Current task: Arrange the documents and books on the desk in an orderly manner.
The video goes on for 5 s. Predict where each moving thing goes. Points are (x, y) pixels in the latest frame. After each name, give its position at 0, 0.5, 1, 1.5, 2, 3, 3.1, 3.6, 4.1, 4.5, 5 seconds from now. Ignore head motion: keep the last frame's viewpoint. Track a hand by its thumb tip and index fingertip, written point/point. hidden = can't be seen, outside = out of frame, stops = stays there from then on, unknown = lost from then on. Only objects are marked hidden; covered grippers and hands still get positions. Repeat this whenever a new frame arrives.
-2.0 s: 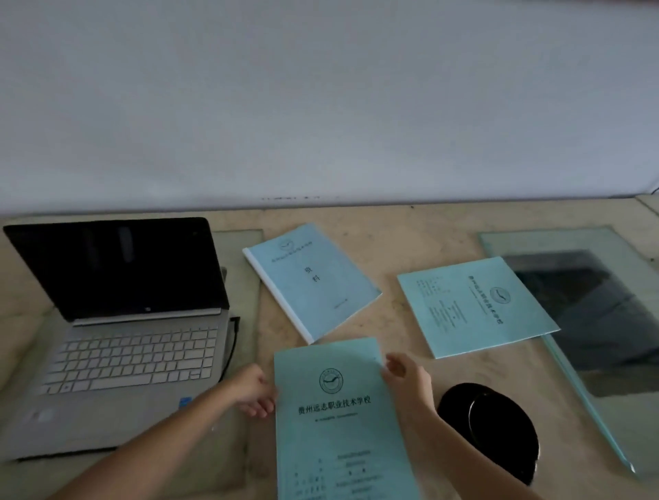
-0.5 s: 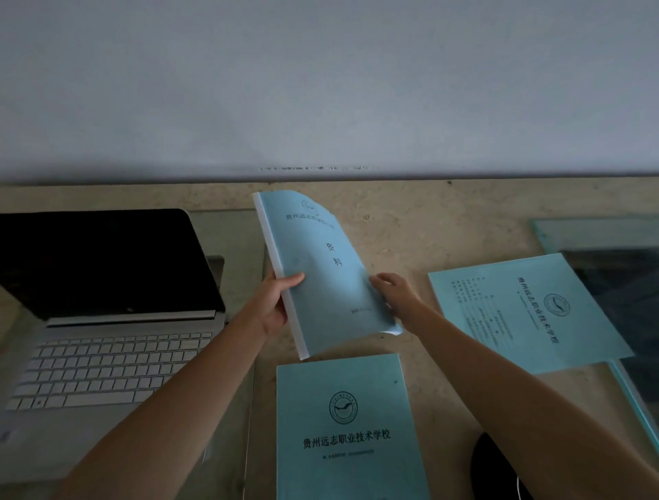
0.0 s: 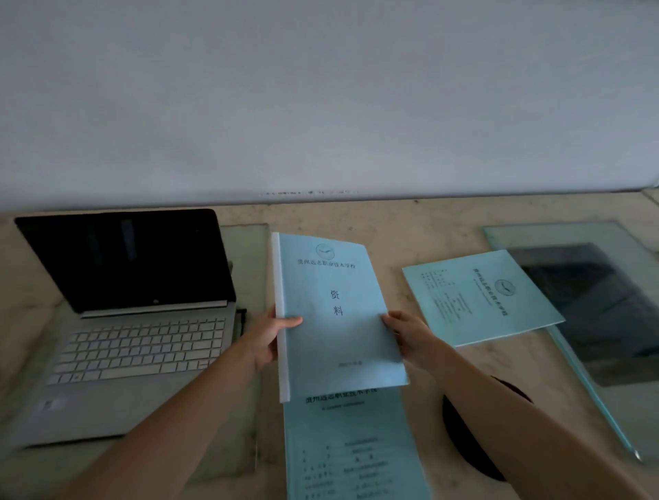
light blue document with white spine: (336, 314) (348, 403) (360, 435) (354, 423) (355, 417) (317, 386) stops
teal booklet with school emblem: (481, 297) (481, 297) (481, 297) (481, 297) (481, 297) (481, 297) (481, 297) (474, 301) (465, 300) (427, 304) (361, 394)
left hand: (305, 324)/(307, 309) (311, 426)/(308, 404) (302, 455)/(300, 447) (297, 440)/(281, 451) (294, 439)/(283, 446) (412, 293)/(409, 285) (429, 282)/(425, 275) (445, 269)/(432, 261) (435, 273)/(432, 270) (388, 285)/(389, 272) (307, 406)/(310, 384)
right hand: (380, 317)/(379, 322) (399, 404)/(398, 405) (414, 439)/(414, 438) (412, 432)/(406, 431) (413, 428)/(405, 427) (540, 341)/(538, 341) (538, 340)/(534, 339) (533, 327)/(529, 323) (511, 317)/(511, 304) (488, 297)/(483, 285) (413, 356)/(402, 349)

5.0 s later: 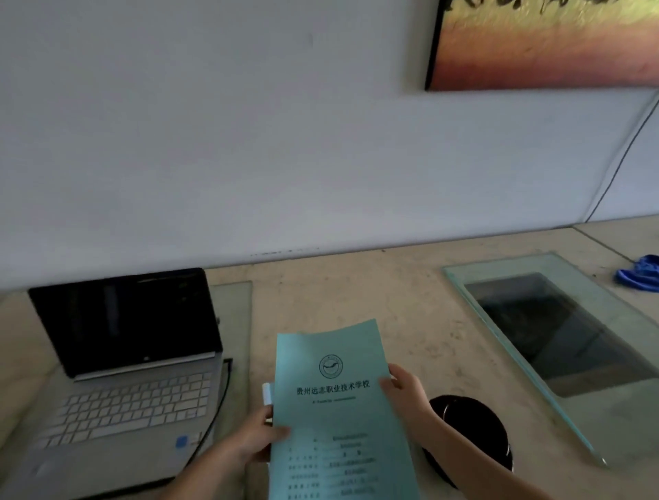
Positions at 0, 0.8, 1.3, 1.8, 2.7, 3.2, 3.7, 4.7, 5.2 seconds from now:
teal booklet with school emblem: (338, 423) (332, 462) (332, 465) (336, 462) (311, 348) (302, 354) (307, 355) (302, 282) (297, 284)
left hand: (288, 438)/(290, 420) (273, 483)/(269, 477) (289, 439)/(275, 439) (298, 431)/(284, 426) (270, 353)/(273, 325) (253, 358)/(262, 332) (254, 370)/(258, 344) (271, 277)/(274, 282) (265, 284)/(269, 285)
right hand: (381, 381)/(370, 375) (376, 416)/(359, 408) (369, 423)/(366, 407) (368, 422)/(371, 407) (349, 334)/(351, 323) (334, 334)/(336, 320) (355, 355)/(347, 346) (330, 269)/(324, 269) (325, 274)/(322, 278)

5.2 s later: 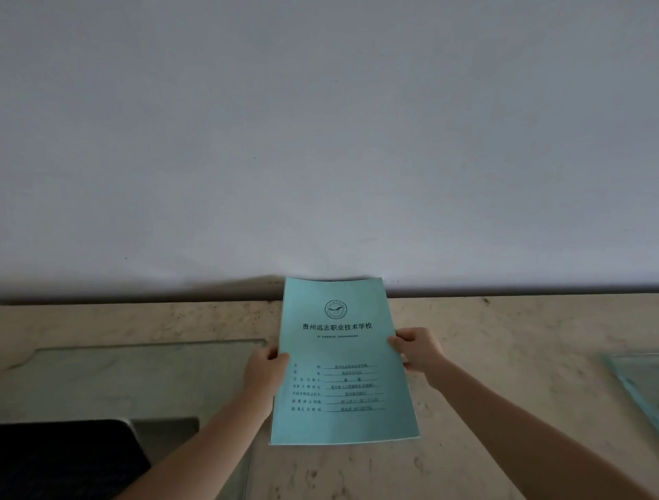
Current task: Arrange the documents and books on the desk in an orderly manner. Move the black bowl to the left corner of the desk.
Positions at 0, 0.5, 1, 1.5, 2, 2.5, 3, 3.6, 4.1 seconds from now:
teal booklet with school emblem: (341, 359) (335, 337) stops
left hand: (286, 357)/(293, 355) (309, 350)/(301, 339) (385, 492)/(368, 409) outside outside outside outside outside unknown
right hand: (390, 341)/(384, 348) (373, 342)/(383, 330) (455, 463)/(473, 389) outside outside outside outside unknown

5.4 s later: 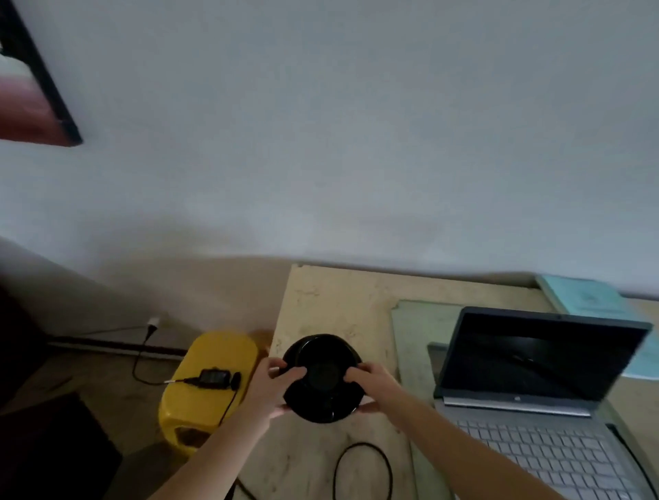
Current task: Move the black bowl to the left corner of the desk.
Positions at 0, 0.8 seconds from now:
black bowl: (322, 378) (317, 272)
left hand: (305, 371)/(290, 367) (305, 269)/(294, 268)
right hand: (340, 373)/(348, 367) (331, 274)/(333, 277)

